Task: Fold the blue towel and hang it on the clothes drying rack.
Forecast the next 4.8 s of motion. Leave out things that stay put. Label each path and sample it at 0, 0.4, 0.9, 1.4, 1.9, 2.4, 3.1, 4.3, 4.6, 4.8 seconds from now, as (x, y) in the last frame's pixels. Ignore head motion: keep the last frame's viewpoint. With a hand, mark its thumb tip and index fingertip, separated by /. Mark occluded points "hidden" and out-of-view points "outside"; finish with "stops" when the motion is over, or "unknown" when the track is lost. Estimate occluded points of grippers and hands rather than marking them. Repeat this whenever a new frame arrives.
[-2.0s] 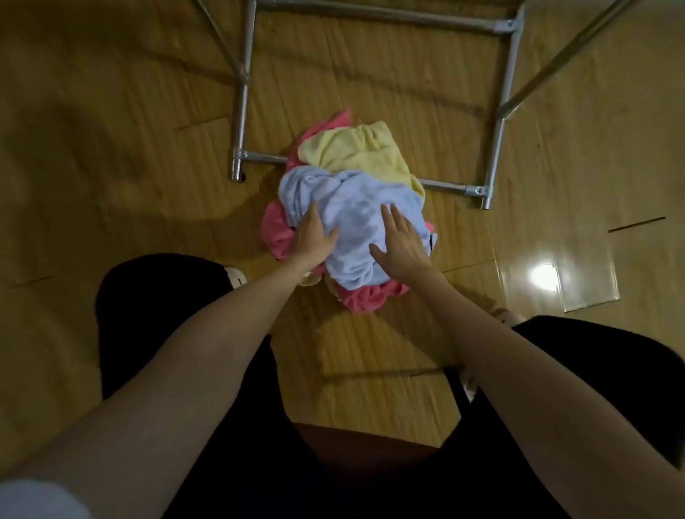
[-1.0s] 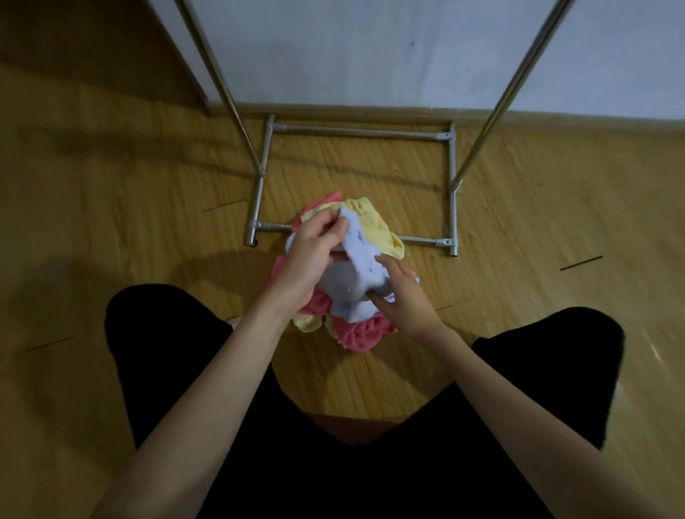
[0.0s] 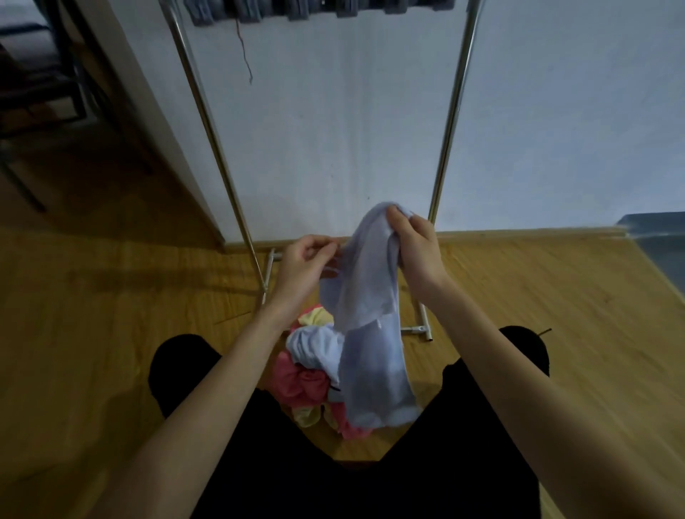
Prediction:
light blue towel: (369, 316) (378, 327) (334, 319) (346, 301) (344, 283) (352, 285) (353, 297) (349, 301) (347, 303) (347, 294)
left hand: (333, 246)/(338, 247) (349, 327)/(344, 306) (330, 258)/(342, 256) (352, 226)/(361, 226) (348, 219)/(350, 227) (315, 251)/(320, 236) (314, 239)/(322, 240) (347, 232)/(346, 227) (339, 233)/(338, 229) (324, 229)/(324, 225)
right hand: (389, 209)/(382, 229) (386, 216)/(375, 233) (385, 247)/(379, 259) (359, 238)/(373, 226) (379, 196)/(376, 203) (397, 189)/(397, 200) (401, 234)/(395, 234) (335, 262)/(345, 265) (351, 274)/(357, 278) (369, 267)/(374, 276)

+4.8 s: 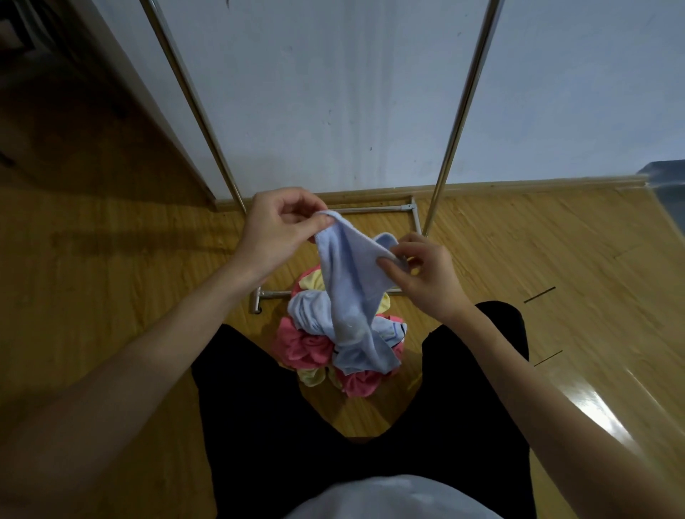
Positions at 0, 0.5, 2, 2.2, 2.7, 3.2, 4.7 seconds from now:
light blue towel: (355, 287) (368, 302) (359, 224) (364, 220) (385, 225) (375, 238) (375, 239)
left hand: (329, 219)/(328, 213) (341, 282)/(336, 278) (317, 146)/(305, 129) (318, 151)/(311, 127) (345, 195)/(373, 140) (335, 199)/(364, 197) (384, 129)/(368, 131)
right hand: (381, 259)/(386, 268) (411, 226)/(402, 226) (443, 106)/(444, 80) (436, 112)/(438, 83) (431, 101)/(441, 79) (413, 128)/(415, 107) (404, 135)/(399, 121)

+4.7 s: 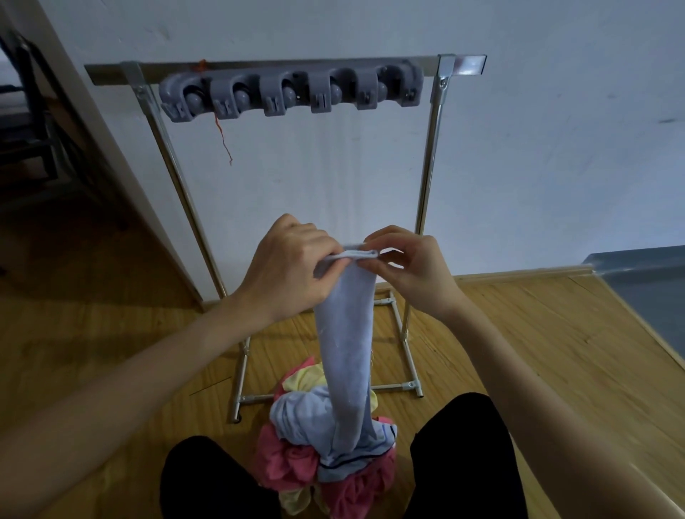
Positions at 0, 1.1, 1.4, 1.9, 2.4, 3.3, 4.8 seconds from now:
light blue towel: (347, 342) (362, 294) (359, 313) (346, 315) (350, 330) (382, 257) (413, 131)
left hand: (347, 257)/(336, 258) (351, 340)/(352, 339) (349, 298)/(342, 308) (370, 291)/(362, 296) (371, 307)/(356, 311) (341, 231)/(361, 242) (385, 135)/(407, 97)
right hand: (363, 259)/(359, 249) (420, 175)/(428, 174) (458, 274)/(466, 270) (410, 297)/(409, 287) (375, 314)/(377, 321) (415, 269)/(397, 268) (449, 151)/(439, 120)

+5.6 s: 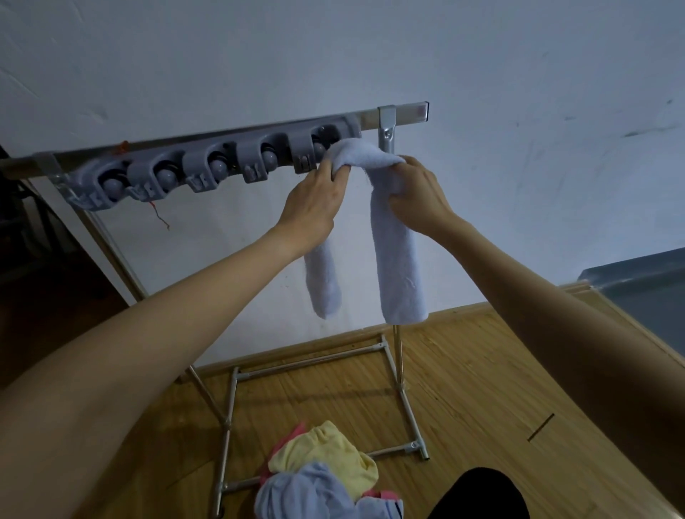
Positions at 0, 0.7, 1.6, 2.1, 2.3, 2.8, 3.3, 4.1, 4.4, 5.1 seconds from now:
light blue towel: (362, 198) (366, 237) (363, 280) (356, 332) stops
light blue towel with dark stripes: (316, 499) (316, 499) (316, 499) (316, 499) (316, 499) (256, 455) (252, 461) (248, 508) outside outside
left hand: (319, 201)/(341, 155) (366, 254)/(341, 214) (357, 330)/(359, 317) (290, 479)/(289, 458) outside/(281, 512) (288, 516)/(284, 504) outside (280, 488)/(282, 493) (267, 456)/(280, 457) (276, 436)/(287, 452)
right hand: (399, 192)/(385, 163) (388, 245)/(401, 214) (378, 306)/(382, 306) (352, 436)/(350, 415) (344, 511)/(342, 489) outside/(331, 509) (312, 515)/(314, 510) outside outside (324, 497)/(324, 508)

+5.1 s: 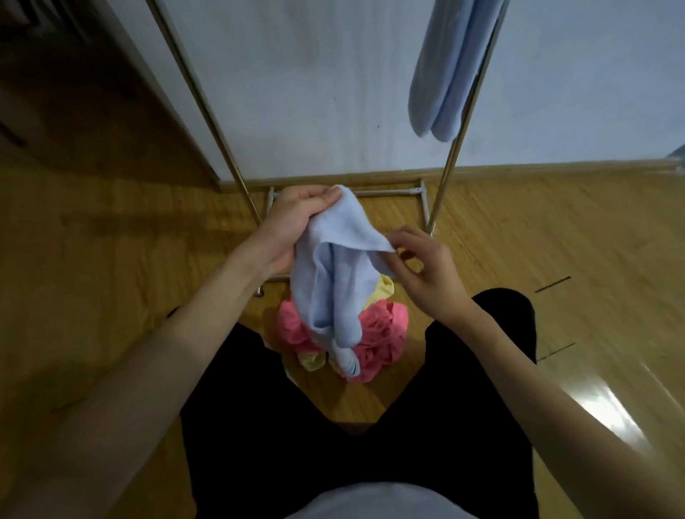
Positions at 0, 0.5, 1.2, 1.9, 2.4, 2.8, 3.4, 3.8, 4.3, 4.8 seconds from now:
light blue towel with dark stripes: (337, 273) (353, 245) (327, 252) (296, 230) (287, 236) (286, 237) (308, 262) (313, 255) (317, 263) (330, 270)
left hand: (340, 192)/(352, 205) (329, 133)/(340, 140) (293, 211)/(298, 222) (225, 138)/(237, 124) (227, 140)/(239, 123) (231, 135)/(239, 119) (244, 205)/(237, 210) (242, 186)/(259, 182) (265, 230)/(319, 221) (303, 238)/(301, 240)
right hand: (380, 249)/(379, 257) (399, 59)/(387, 110) (420, 112)/(408, 137) (358, 217)/(352, 201) (347, 241)/(335, 242) (301, 261)/(312, 248) (365, 187)/(366, 189) (379, 167)/(390, 160) (368, 156)/(372, 130) (362, 171)/(365, 148)

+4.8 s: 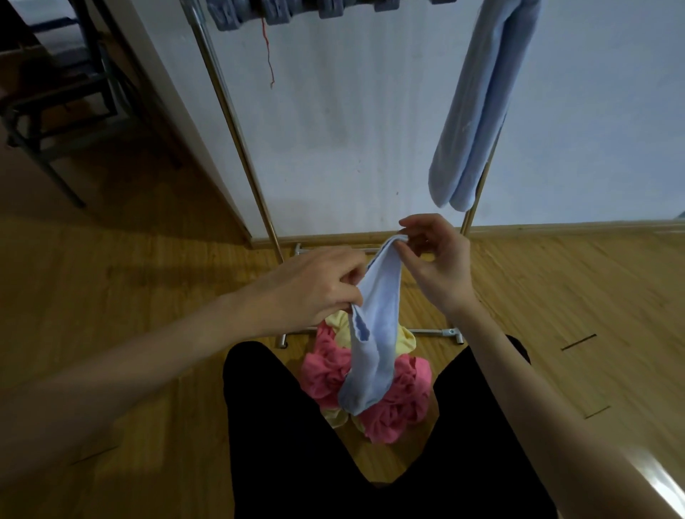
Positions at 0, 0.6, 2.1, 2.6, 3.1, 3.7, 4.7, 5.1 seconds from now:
light blue towel with dark stripes: (374, 326) (374, 325) (362, 243) (347, 264) (360, 309) (354, 313) (422, 260) (481, 110)
left hand: (352, 299)/(349, 301) (375, 260)/(368, 259) (347, 167)/(324, 134) (357, 300)/(352, 293) (345, 280)/(339, 289) (377, 267)/(377, 272) (378, 245)/(394, 252) (419, 115)/(445, 90)
right hand: (397, 243)/(400, 226) (398, 253)/(392, 249) (383, 140)/(386, 128) (374, 147)/(381, 139) (437, 287)/(449, 280) (371, 305)/(362, 289) (469, 255)/(454, 263) (551, 110)/(528, 105)

